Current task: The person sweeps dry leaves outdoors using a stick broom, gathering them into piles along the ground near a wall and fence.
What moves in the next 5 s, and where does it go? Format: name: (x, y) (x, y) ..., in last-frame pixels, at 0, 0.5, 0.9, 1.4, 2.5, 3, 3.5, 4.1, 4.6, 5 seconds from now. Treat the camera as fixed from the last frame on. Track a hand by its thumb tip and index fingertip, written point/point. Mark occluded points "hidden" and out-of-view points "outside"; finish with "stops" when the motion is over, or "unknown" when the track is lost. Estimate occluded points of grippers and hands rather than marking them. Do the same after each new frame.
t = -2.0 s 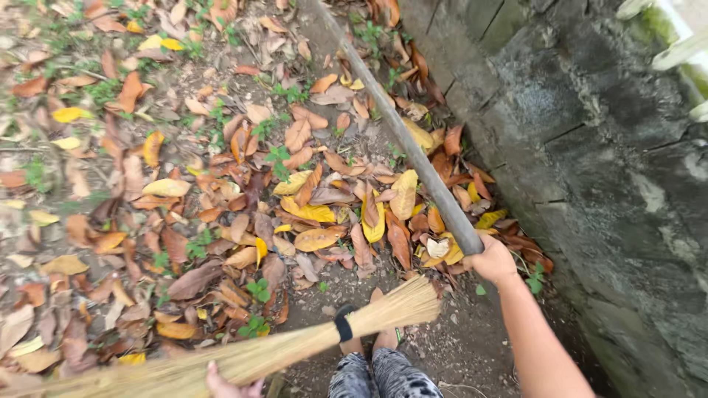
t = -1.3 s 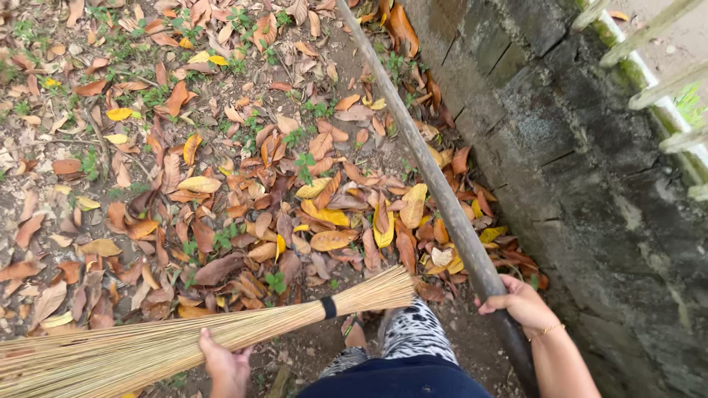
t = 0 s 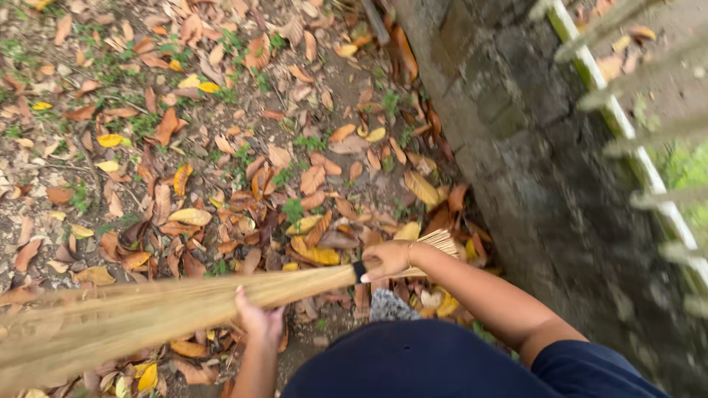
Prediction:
straw-colored stick broom: (238, 296) (316, 344) outside outside outside outside outside outside outside outside
left hand: (240, 288)/(251, 284) (308, 327)/(326, 321) outside (402, 383)/(393, 372) outside outside outside outside outside outside
right hand: (365, 275)/(366, 261) outside/(394, 387) outside outside outside outside outside outside outside outside

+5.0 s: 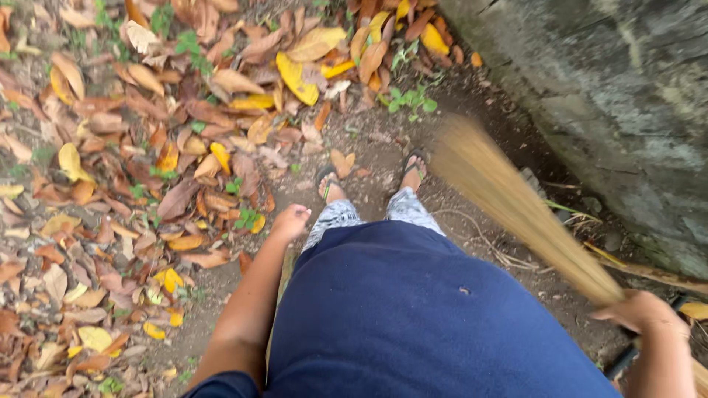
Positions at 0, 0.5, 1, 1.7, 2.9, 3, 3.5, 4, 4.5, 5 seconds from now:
straw-colored stick broom: (564, 256) (355, 211) (521, 258) (338, 283) (348, 197) (338, 192) (543, 171) (528, 85) (473, 92) (459, 80)
left hand: (309, 212)/(305, 211) (293, 247)/(286, 245) (308, 270)/(303, 267) (314, 292)/(308, 288) (301, 190)/(296, 199) (310, 175)/(315, 180) (355, 127)/(352, 126) (333, 172)/(332, 175) (303, 147)/(312, 156) (305, 184)/(309, 193)
right hand: (585, 311)/(604, 306) (391, 231)/(392, 220) (558, 303)/(562, 291) (391, 299)/(391, 277) (413, 228)/(421, 213) (419, 228)/(426, 210) (567, 218)/(566, 211) (537, 124)/(542, 121) (512, 126)/(520, 124) (476, 106)/(492, 100)

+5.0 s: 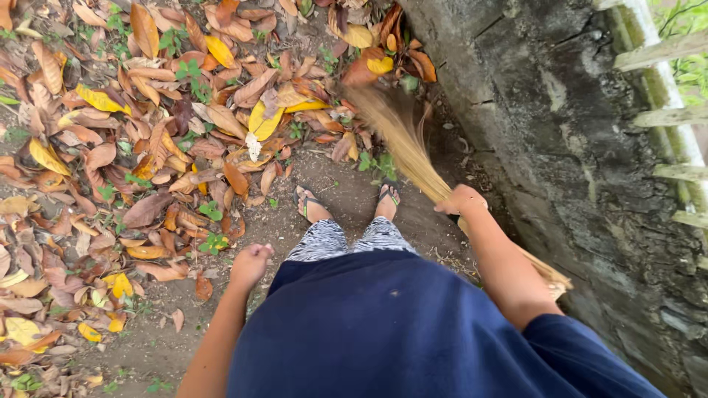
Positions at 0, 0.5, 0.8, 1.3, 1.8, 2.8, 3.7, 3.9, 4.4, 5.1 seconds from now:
straw-colored stick broom: (431, 184) (518, 191) (414, 179) (484, 157) (474, 142) (456, 111) (380, 73) (283, 100) (455, 145) (387, 207)
left hand: (268, 247)/(270, 254) (282, 254)/(279, 259) (284, 261)/(279, 267) (291, 258)/(286, 263) (301, 251)/(298, 257) (289, 264)/(287, 267) (257, 267)/(254, 270) (257, 263)/(256, 267) (250, 251)/(250, 255) (239, 249)/(238, 250)
right hand: (441, 213)/(457, 208) (495, 214)/(517, 222) (436, 211)/(455, 212) (475, 177)/(494, 175) (491, 172)/(506, 174) (439, 135)/(464, 138) (375, 93)/(398, 86) (312, 123)/(332, 111) (436, 163)/(461, 172) (410, 243)/(435, 246)

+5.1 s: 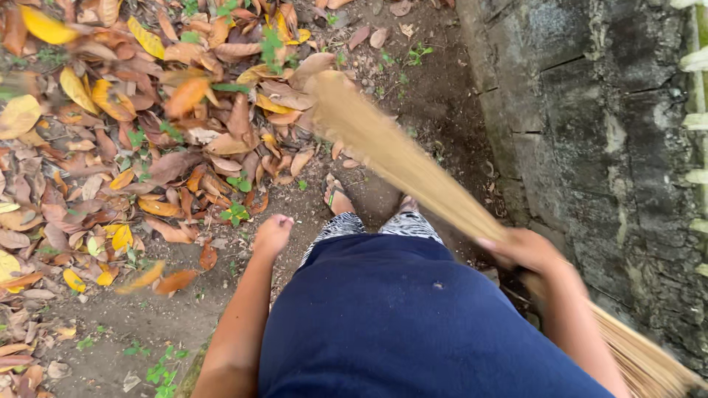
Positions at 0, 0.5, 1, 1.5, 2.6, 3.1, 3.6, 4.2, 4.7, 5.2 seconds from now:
straw-colored stick broom: (459, 208) (414, 215) (476, 286) (450, 273) (412, 244) (262, 239) (396, 213) (213, 155) (483, 116) (279, 151)
left hand: (291, 222)/(286, 223) (301, 260)/(295, 261) (305, 281)/(299, 283) (283, 286)/(278, 288) (234, 278)/(231, 280) (215, 305)/(212, 304) (214, 291)/(213, 292) (208, 279)/(207, 284) (224, 224)/(222, 229) (219, 206)/(218, 211)
right hand: (482, 246)/(498, 254) (419, 234)/(437, 236) (511, 328)/(515, 326) (450, 290)/(469, 289) (433, 280)/(446, 285) (275, 256)/(298, 244) (411, 243)/(431, 240) (248, 163)/(274, 158) (480, 136)/(505, 144) (317, 156)/(337, 152)

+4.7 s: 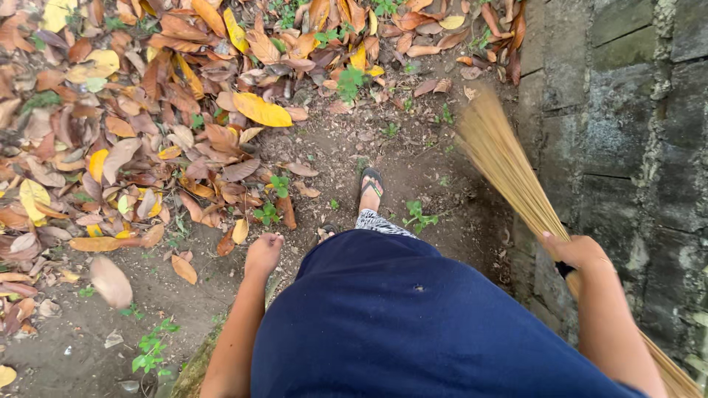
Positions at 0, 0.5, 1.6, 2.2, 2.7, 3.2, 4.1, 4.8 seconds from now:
straw-colored stick broom: (540, 216) (354, 194) (383, 132) (392, 77) (427, 113) (585, 88) (608, 89) (565, 20)
left hand: (281, 239)/(276, 242) (285, 224)/(280, 227) (270, 161)/(265, 164) (252, 145)/(248, 151) (277, 101)/(272, 106) (320, 69)/(310, 74) (387, 53)/(379, 57) (392, 43)/(382, 51)
right hand: (534, 234)/(552, 245) (390, 211)/(402, 208) (428, 155)/(436, 164) (393, 89)/(414, 94) (453, 137)/(466, 142) (576, 89)/(596, 109) (609, 96)/(618, 119) (570, 30)/(578, 49)

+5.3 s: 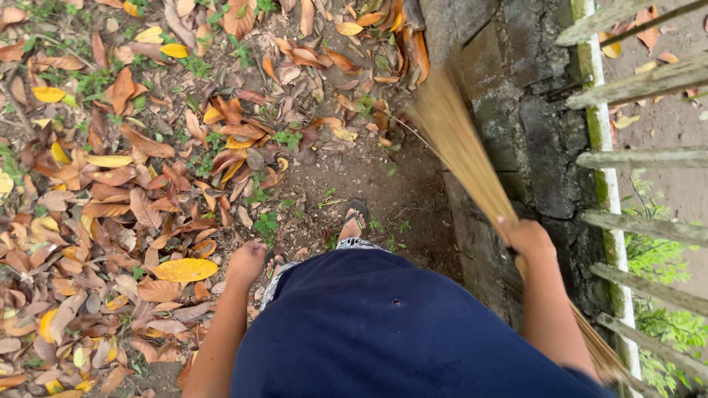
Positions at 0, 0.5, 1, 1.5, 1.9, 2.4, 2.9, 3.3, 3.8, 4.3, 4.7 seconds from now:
straw-colored stick broom: (500, 212) (441, 203) (382, 220) (431, 225) (386, 248) (392, 221) (296, 241) (376, 245) (374, 213) (208, 212) (372, 182)
left hand: (264, 247)/(260, 250) (258, 250)/(254, 254) (250, 267)/(247, 269) (225, 259)/(223, 260) (220, 267)/(218, 269) (207, 269)/(204, 270) (191, 272)/(192, 274) (196, 270)/(195, 273) (189, 249)/(189, 252) (177, 264)/(178, 265) (192, 219)/(192, 220)
right hand: (493, 219)/(510, 229) (467, 223)/(478, 232) (386, 231)/(402, 239) (436, 249)/(454, 257) (395, 269)/(416, 278) (379, 231)/(403, 233) (319, 266)/(341, 260) (370, 256)/(395, 263) (375, 235)/(399, 237) (232, 223)/(259, 213) (380, 204)/(409, 200)

